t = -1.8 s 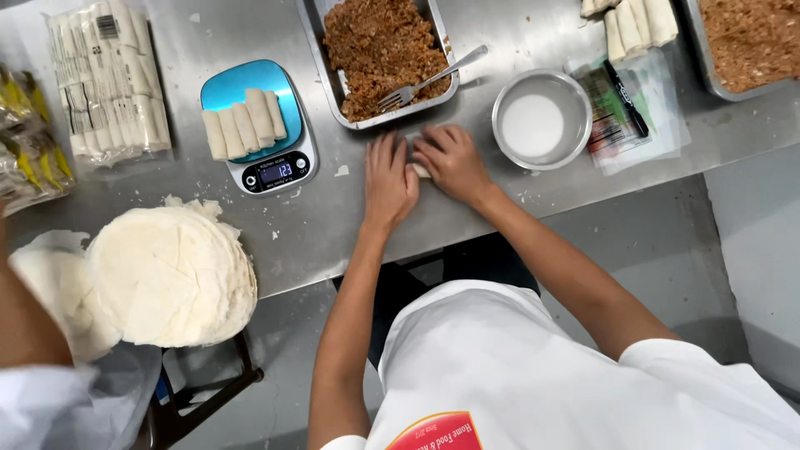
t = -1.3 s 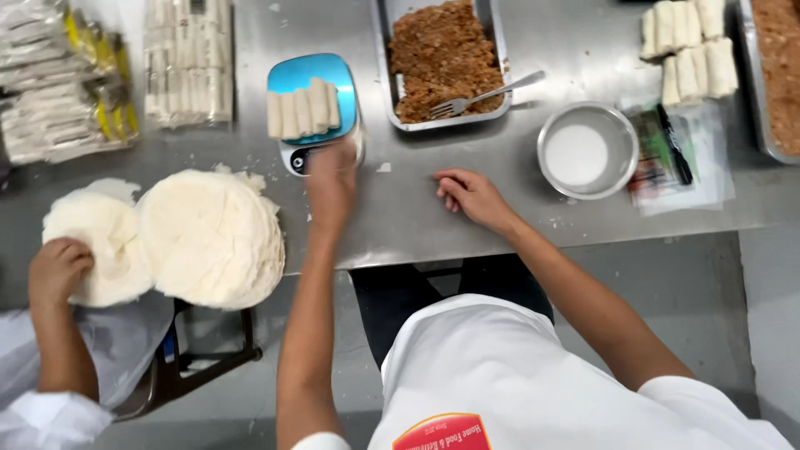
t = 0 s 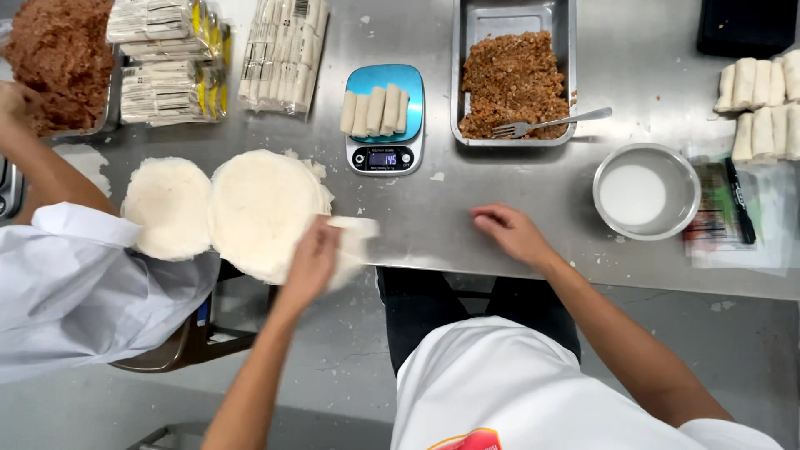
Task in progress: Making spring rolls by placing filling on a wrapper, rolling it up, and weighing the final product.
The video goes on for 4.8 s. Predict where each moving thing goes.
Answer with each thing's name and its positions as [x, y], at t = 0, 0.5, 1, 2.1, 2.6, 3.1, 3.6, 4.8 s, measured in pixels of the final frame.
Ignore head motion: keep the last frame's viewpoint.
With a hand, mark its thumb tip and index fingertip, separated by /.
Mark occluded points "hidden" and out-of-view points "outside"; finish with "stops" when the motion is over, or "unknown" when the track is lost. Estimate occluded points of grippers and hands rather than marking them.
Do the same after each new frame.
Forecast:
wrapper made into a spring roll: [349, 247] [506, 270] [496, 217] [491, 218] [483, 210] [477, 207] [477, 205] [494, 197]
metal fork: [550, 122] [550, 122] [532, 134] [521, 251] [536, 119] [553, 118] stops
left hand: [332, 229]/[343, 231] [491, 267]/[479, 233] [508, 274]/[509, 260] [485, 270]/[467, 210] [492, 214]/[491, 207] [484, 228]/[485, 224] [453, 233]/[461, 218] [495, 215]/[499, 207]
right hand: [476, 217]/[471, 209] [498, 233]/[493, 243] [548, 136]/[547, 122] [544, 263]/[533, 252] [537, 144]/[528, 134] [507, 231]/[504, 228] [494, 246]/[485, 219] [503, 211]/[499, 204]

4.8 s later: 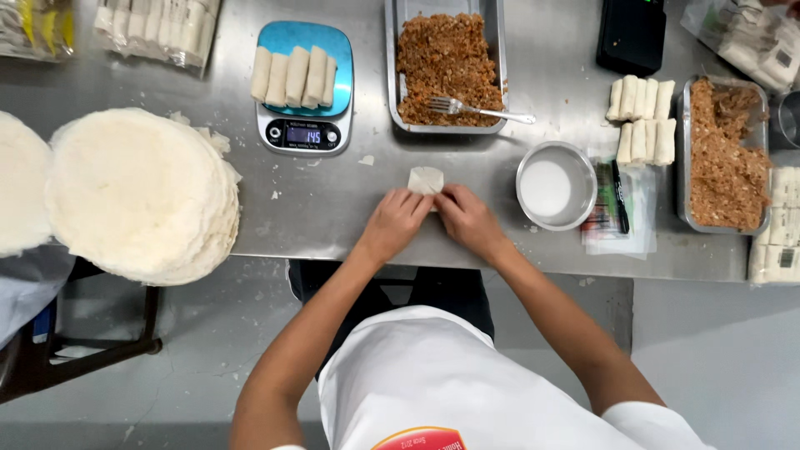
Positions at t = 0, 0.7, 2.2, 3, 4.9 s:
wrapper made into a spring roll: [426, 188] [426, 202] [301, 67] stops
small stack of round wrappers: hidden hidden hidden [141, 195] [415, 211]
left hand: [426, 206]/[431, 198] [415, 229]/[427, 219] [323, 85]/[314, 84] [194, 198]/[182, 191] unknown
right hand: [434, 202]/[431, 195] [426, 235]/[428, 194] [420, 183]/[412, 169] [424, 192]/[414, 186] [455, 207]/[443, 191]

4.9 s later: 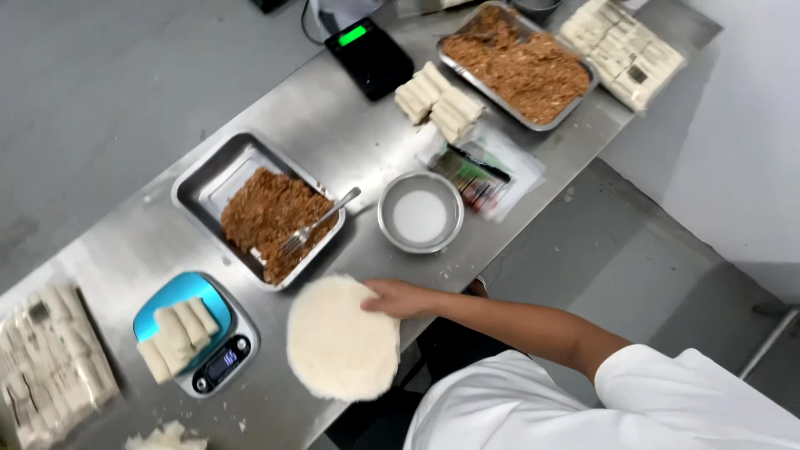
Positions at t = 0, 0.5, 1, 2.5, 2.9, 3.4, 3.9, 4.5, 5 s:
small stack of round wrappers: [342, 337] [341, 350] [335, 334] [333, 328] [334, 332] [334, 336] [330, 328] [340, 326] [327, 322]
thin round wrapper: hidden hidden hidden [372, 354] [367, 370] outside outside stops
thin round wrapper: hidden hidden hidden hidden hidden hidden [353, 338] [273, 404] [312, 383]
right hand: [362, 310]/[351, 301] [354, 332]/[355, 326] [349, 304]/[349, 290] [369, 327]/[360, 318] [341, 327]/[350, 328] [372, 305]/[361, 294] [361, 306]/[350, 296] [337, 309]/[344, 316] [350, 351]/[345, 349]

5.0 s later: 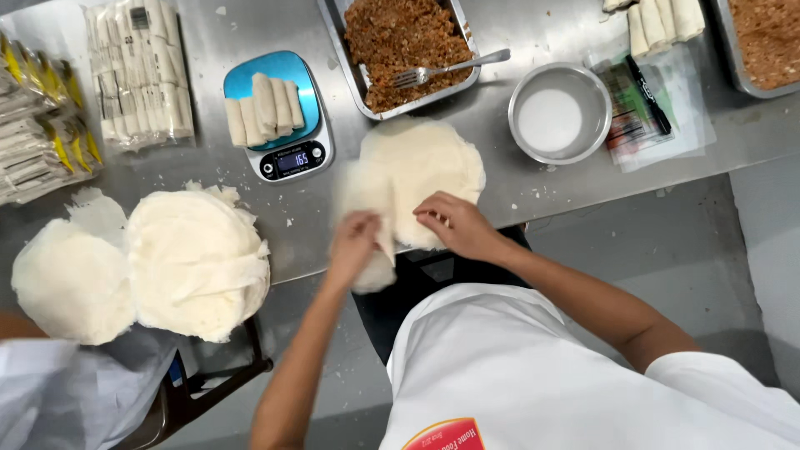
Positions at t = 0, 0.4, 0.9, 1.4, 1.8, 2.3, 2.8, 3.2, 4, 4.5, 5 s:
thin round wrapper: [365, 225] [384, 224] [391, 229] [403, 212] [401, 212] [422, 211] [416, 210] [416, 212] [330, 229] [191, 265] [191, 265]
left hand: [368, 219]/[372, 218] [412, 229]/[413, 224] [428, 231]/[424, 225] [426, 220]/[426, 214] [441, 214]/[436, 210] [395, 205]/[389, 205] [410, 201]/[400, 199] [381, 206]/[382, 205] [303, 212]/[299, 222] [413, 226]/[386, 204] [390, 202]/[398, 205]
right hand: [421, 215]/[415, 211] [427, 233]/[421, 225] [432, 223]/[426, 226] [459, 204]/[454, 195] [450, 209]/[453, 191] [442, 198]/[437, 196] [422, 199]/[417, 198] [451, 178]/[441, 174] [378, 242]/[367, 219] [406, 212]/[401, 207] [418, 189]/[417, 187]

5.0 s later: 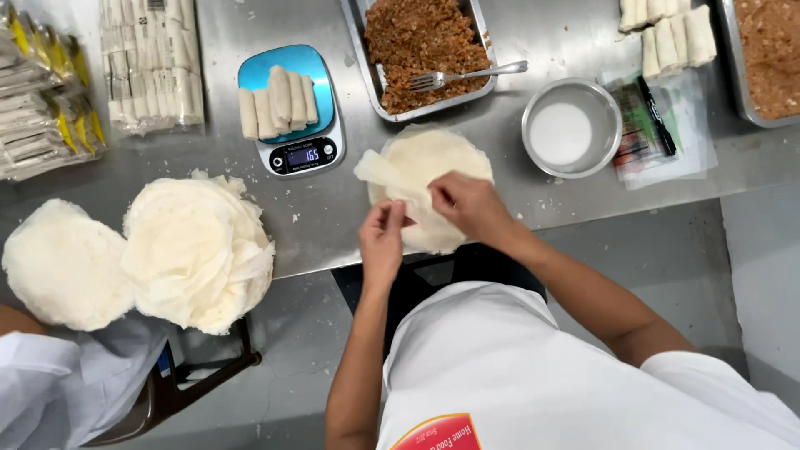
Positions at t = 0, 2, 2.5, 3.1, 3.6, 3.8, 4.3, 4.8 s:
small stack of round wrappers: [431, 188] [427, 184] [406, 202] [402, 210] [267, 251] [274, 235] [387, 217] [398, 214]
thin round wrapper: [402, 190] hidden [252, 223] stops
thin round wrapper: hidden hidden hidden hidden [426, 175] [454, 155] [444, 151] [444, 151]
right hand: [429, 191]/[428, 189] [463, 174]/[471, 159] [454, 195]/[451, 182] [441, 189]/[439, 188] [438, 160]/[446, 161] [435, 174]/[437, 148] [430, 204]/[427, 199] [431, 204]/[425, 197]

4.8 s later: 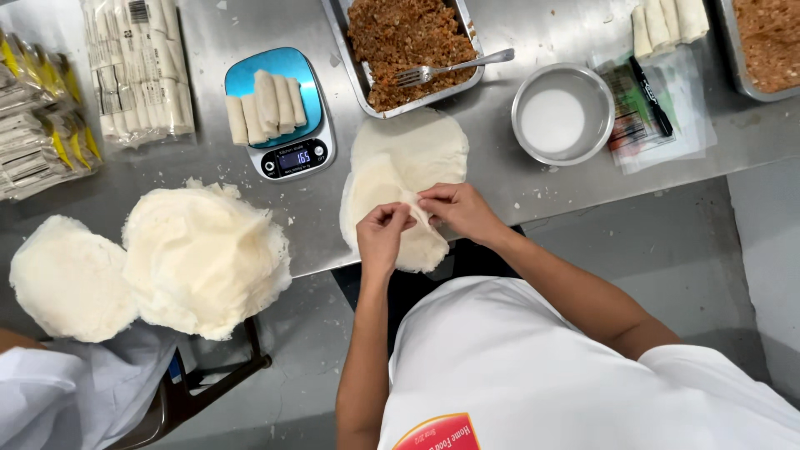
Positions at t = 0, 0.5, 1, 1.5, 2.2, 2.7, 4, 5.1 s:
small stack of round wrappers: [390, 212] [396, 211] [387, 176] [397, 178] [388, 177] [406, 186] [408, 173] [408, 183]
left hand: [405, 208]/[404, 208] [384, 198]/[371, 190] [156, 270]/[133, 281] [386, 382]/[382, 359] [424, 212]/[422, 208] [416, 210]/[416, 213] [391, 221]/[372, 178] [399, 189]/[389, 183]
right hand: [423, 200]/[416, 194] [417, 187]/[416, 193] [426, 166]/[427, 177] [457, 178]/[455, 179] [432, 210]/[430, 196] [461, 201]/[450, 192] [422, 198]/[420, 196] [424, 185]/[429, 168]

